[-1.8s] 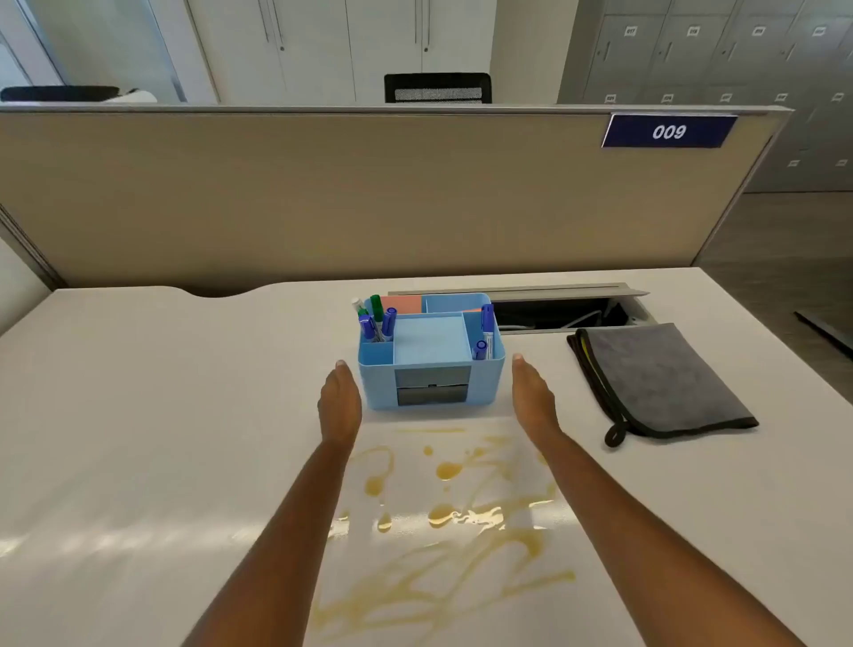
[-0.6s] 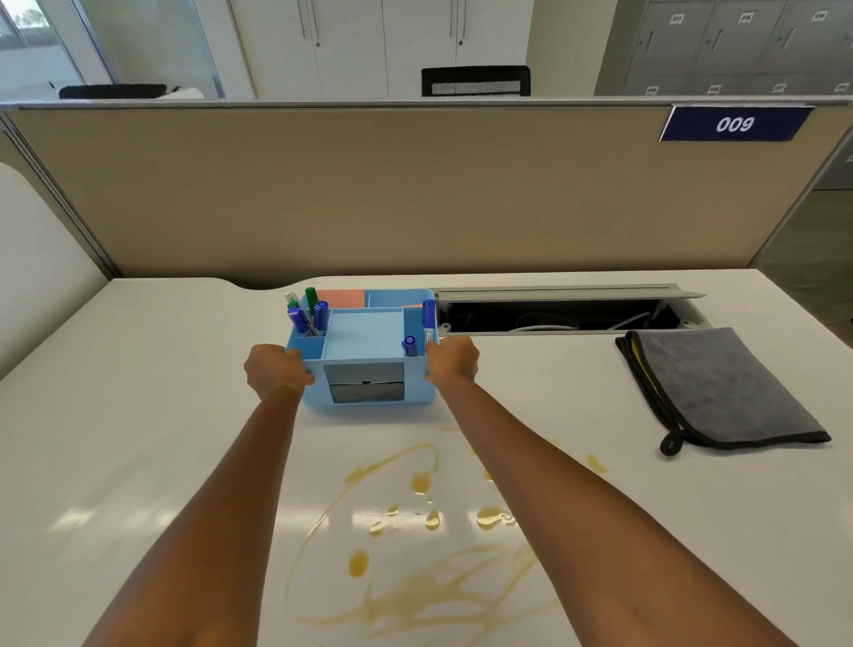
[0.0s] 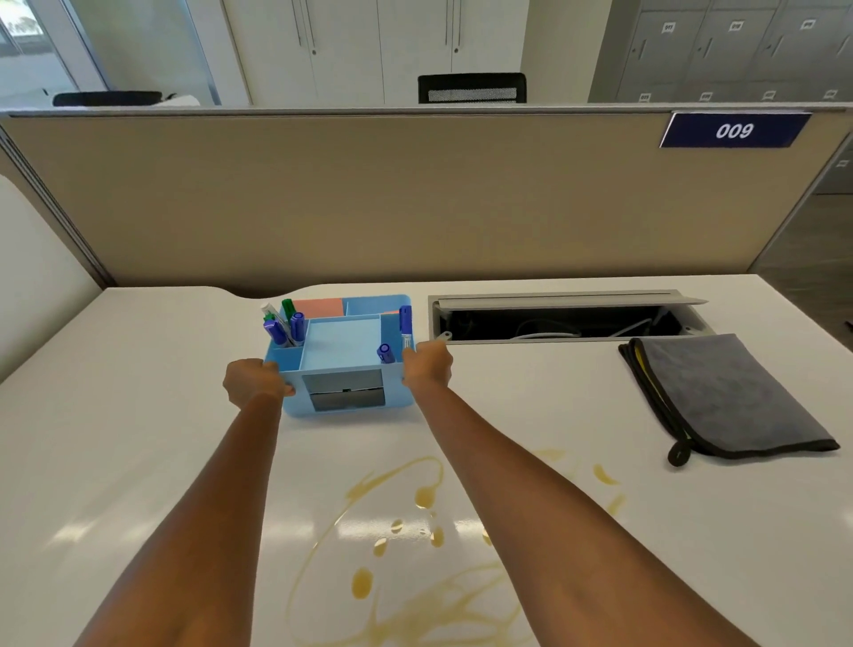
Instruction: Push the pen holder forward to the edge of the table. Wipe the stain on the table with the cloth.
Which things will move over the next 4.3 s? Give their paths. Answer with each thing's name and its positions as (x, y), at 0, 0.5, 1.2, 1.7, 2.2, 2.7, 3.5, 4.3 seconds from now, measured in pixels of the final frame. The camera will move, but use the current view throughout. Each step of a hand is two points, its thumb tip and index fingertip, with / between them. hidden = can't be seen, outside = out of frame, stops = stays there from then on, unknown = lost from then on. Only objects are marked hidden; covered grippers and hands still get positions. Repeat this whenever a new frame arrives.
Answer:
gray cloth with black trim: (725, 396) (725, 396) (728, 393) (741, 382) (629, 576) (614, 569) (471, 509) (581, 620)
left hand: (283, 370)/(269, 374) (288, 384)/(259, 364) (295, 564)/(259, 528) (291, 585)/(269, 549) (275, 556)/(275, 527) (286, 581)/(274, 545) (292, 580)/(273, 548) (297, 577)/(279, 545)
right hand: (405, 347)/(416, 350) (461, 368)/(467, 358) (682, 436)/(705, 421) (765, 382)/(785, 395) (550, 617)/(557, 599) (540, 568)/(608, 497) (432, 583)/(447, 526) outside/(553, 543)

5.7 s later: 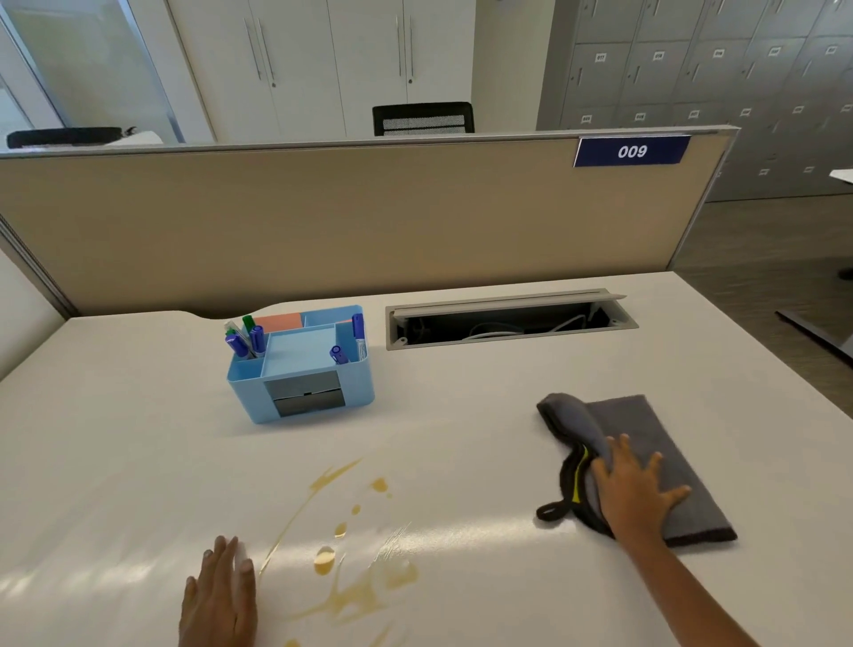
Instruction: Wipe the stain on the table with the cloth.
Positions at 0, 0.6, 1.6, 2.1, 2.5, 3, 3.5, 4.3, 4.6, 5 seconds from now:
gray cloth with black trim: (634, 467) (436, 451) (404, 489) (390, 491) (344, 508) (414, 510) (350, 563) (332, 600) (484, 591) (362, 507)
left hand: (248, 566)/(236, 539) (251, 565)/(237, 540) (360, 497)/(332, 458) (429, 514)/(406, 443) (372, 524)/(329, 461) (449, 498)/(414, 452) (401, 585)/(368, 525) (368, 612)/(327, 573) (524, 618)/(495, 549) (390, 506)/(344, 453)
right hand: (592, 463)/(613, 438) (420, 454)/(421, 421) (379, 502)/(375, 470) (577, 465)/(571, 482) (572, 487)/(573, 488) (574, 471)/(572, 488) (571, 477)/(573, 485) (568, 495)/(572, 475) (564, 486)/(569, 455) (564, 491)/(568, 456)

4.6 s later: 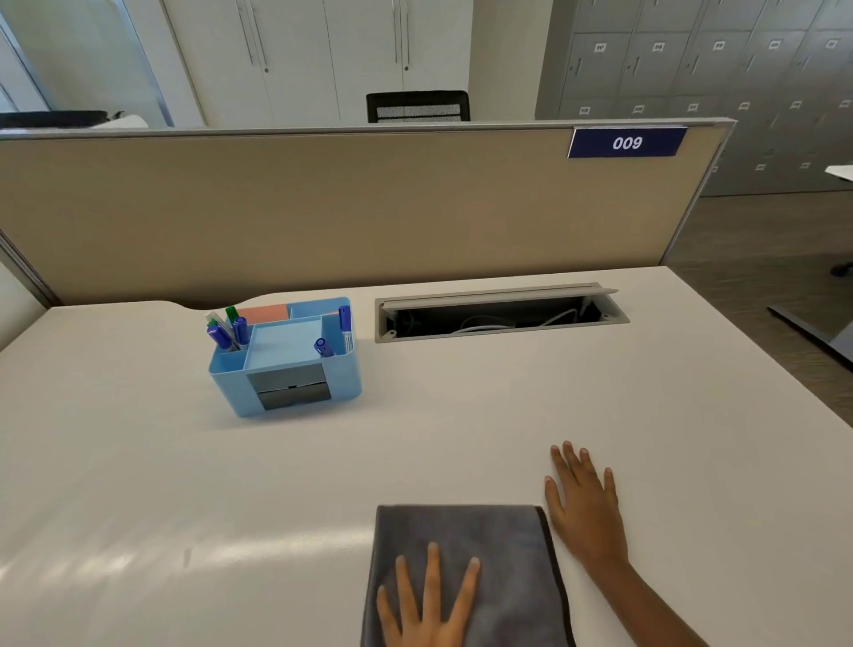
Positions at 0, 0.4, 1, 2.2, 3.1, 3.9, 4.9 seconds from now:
gray cloth with black trim: (467, 587) (345, 502) (196, 527) (236, 553) (243, 606) (470, 578) (588, 503)
left hand: (505, 614)/(478, 544) (372, 502)/(328, 447) (273, 509)/(205, 490) (274, 529)/(260, 521) (292, 591)/(270, 599) (461, 536)/(470, 536) (298, 532)/(274, 501)
right hand: (550, 481)/(556, 450) (550, 486)/(555, 451) (552, 487)/(558, 471) (552, 481)/(557, 445) (552, 481)/(558, 446) (471, 568)/(482, 517) (528, 513)/(533, 471)

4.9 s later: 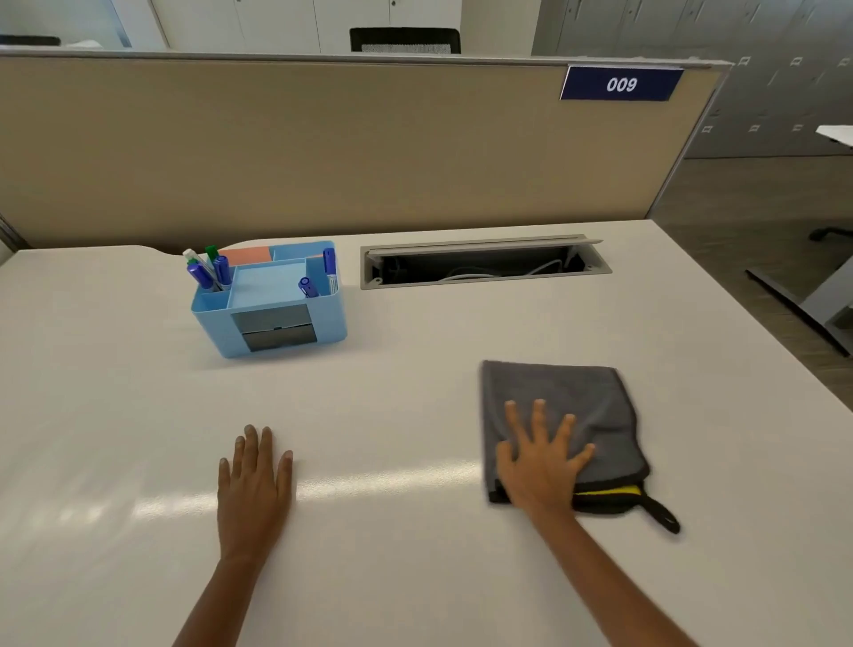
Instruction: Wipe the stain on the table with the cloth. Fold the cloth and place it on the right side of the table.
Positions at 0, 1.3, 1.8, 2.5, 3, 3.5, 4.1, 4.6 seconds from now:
gray cloth with black trim: (561, 434) (396, 415) (571, 392) (405, 488) (407, 486) (423, 463) (450, 404) (449, 403)
left hand: (287, 458)/(263, 433) (281, 423)/(271, 402) (262, 412)/(264, 402) (310, 424)/(304, 437) (357, 428)/(361, 419) (355, 429)/(332, 410) (394, 417)/(387, 403) (393, 374)/(391, 361)
right hand: (506, 443)/(512, 406) (359, 462)/(360, 413) (512, 380)/(529, 355) (419, 562)/(389, 517) (399, 413)/(407, 376) (439, 387)/(442, 386) (495, 333)/(493, 331) (488, 399)/(494, 354)

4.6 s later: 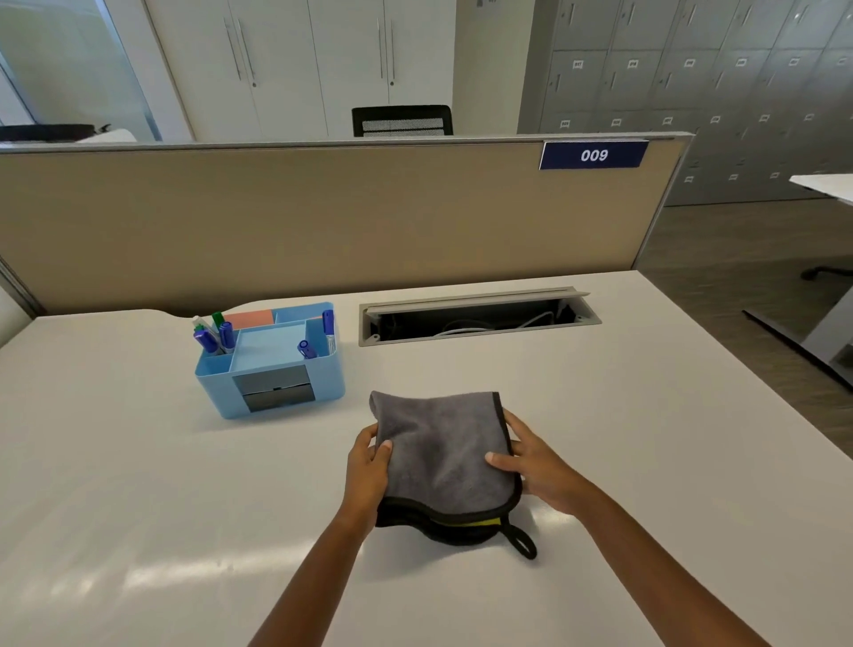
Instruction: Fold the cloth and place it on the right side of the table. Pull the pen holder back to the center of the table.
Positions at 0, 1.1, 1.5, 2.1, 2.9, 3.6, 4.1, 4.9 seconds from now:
blue pen holder: (271, 363) (271, 363) (271, 363) (271, 363) (271, 363) (275, 365) (287, 367) (396, 360)
gray cloth with black trim: (444, 462) (567, 367) (575, 358) stops
left hand: (388, 434)/(386, 420) (521, 382)/(526, 356) (541, 370)/(533, 350) (555, 390)/(544, 381) (415, 397)/(413, 380) (206, 360)/(205, 372) (220, 383)/(218, 378) (331, 365)/(332, 365)
right hand: (481, 457)/(487, 411) (611, 377)/(607, 345) (621, 363)/(618, 336) (624, 359)/(621, 341) (524, 366)/(537, 347) (341, 336)/(338, 352) (343, 352)/(351, 352) (445, 347)/(455, 350)

